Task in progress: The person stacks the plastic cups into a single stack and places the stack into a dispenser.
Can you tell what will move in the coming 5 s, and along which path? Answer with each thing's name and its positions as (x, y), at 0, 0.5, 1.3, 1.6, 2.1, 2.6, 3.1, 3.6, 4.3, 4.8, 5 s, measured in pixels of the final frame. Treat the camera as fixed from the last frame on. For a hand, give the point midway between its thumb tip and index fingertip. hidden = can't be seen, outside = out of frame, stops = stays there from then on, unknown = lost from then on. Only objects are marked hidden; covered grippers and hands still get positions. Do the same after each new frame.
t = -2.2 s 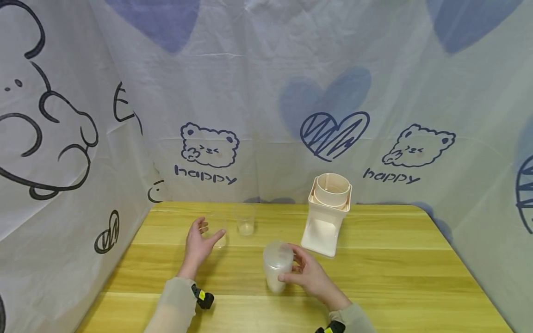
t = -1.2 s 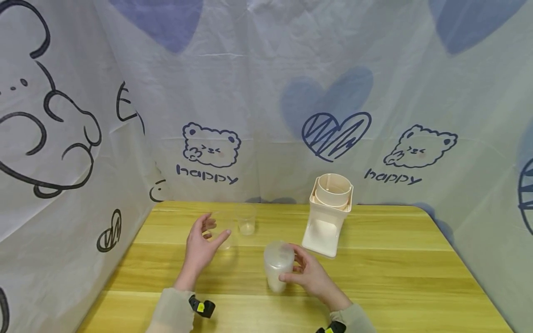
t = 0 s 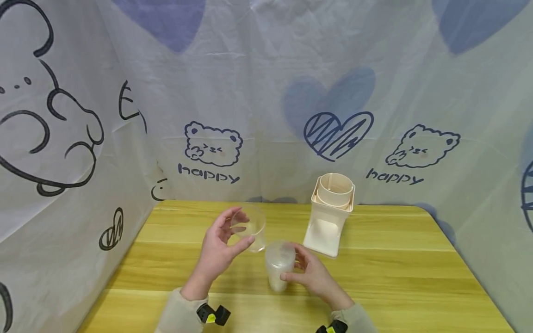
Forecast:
clear plastic cup: (251, 228) (263, 233) (274, 238) (277, 243) (278, 250) (279, 256) (279, 258) (280, 258) (280, 258) hidden hidden
left hand: (247, 220) (258, 225) (270, 228) (272, 229) (273, 236) (273, 241) (273, 244) (273, 246) (269, 243) (248, 225) (243, 221)

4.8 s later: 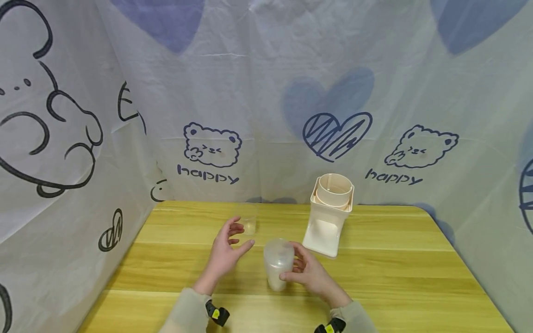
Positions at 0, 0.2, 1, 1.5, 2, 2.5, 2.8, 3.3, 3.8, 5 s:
clear plastic cup: (247, 221) (247, 221) (247, 221) (247, 221) (245, 221) (246, 221) (246, 220) (249, 214) (256, 211) (276, 231)
left hand: (247, 225) (242, 221) (239, 212) (241, 211) (244, 210) (245, 209) (246, 209) (246, 203) (253, 202) (270, 222)

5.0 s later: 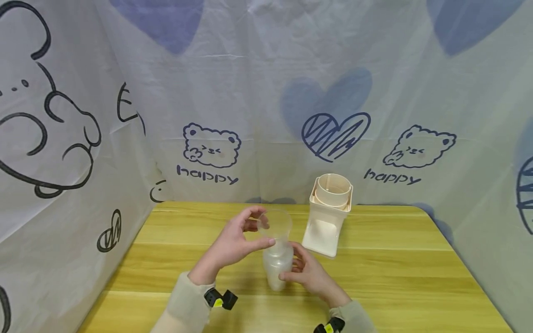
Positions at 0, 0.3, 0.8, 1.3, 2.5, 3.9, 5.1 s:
clear plastic cup: (276, 230) (277, 236) (278, 244) (277, 251) (278, 257) hidden hidden
left hand: (269, 222) (271, 226) (272, 231) (272, 237) (272, 245) (266, 250) (274, 246)
right hand: (278, 253) (278, 252) (278, 251) (278, 252) (279, 252) (284, 252) (290, 245)

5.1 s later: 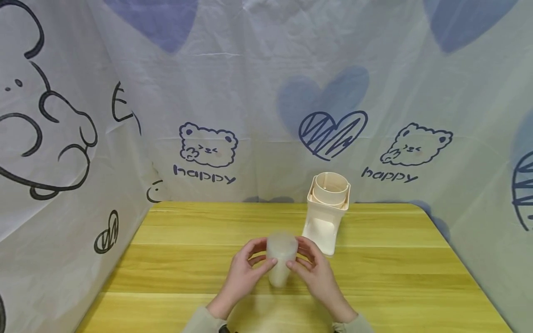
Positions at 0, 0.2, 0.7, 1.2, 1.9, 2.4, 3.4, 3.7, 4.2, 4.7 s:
stack of translucent plastic cups: (281, 259) (284, 253) (295, 235) (302, 216) (312, 190) (319, 174) (335, 156) (338, 157) (339, 159) (335, 169)
left hand: (272, 245) (275, 239) (285, 223) (290, 207) (299, 184) (305, 164) (320, 150) (324, 153) (325, 154) (323, 166)
right hand: (288, 244) (292, 240) (304, 221) (311, 203) (320, 178) (328, 158) (342, 143) (346, 143) (346, 145) (342, 156)

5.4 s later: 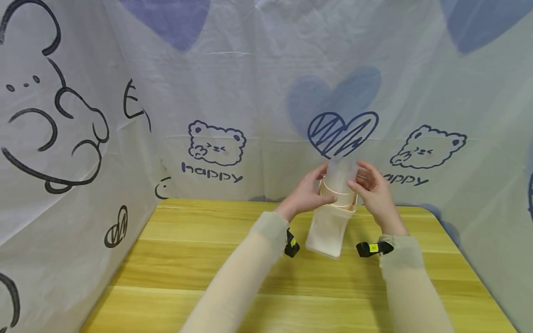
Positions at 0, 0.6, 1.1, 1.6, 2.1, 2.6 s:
left hand: (328, 180) (327, 174) (327, 169) (328, 170) (326, 176) (327, 177)

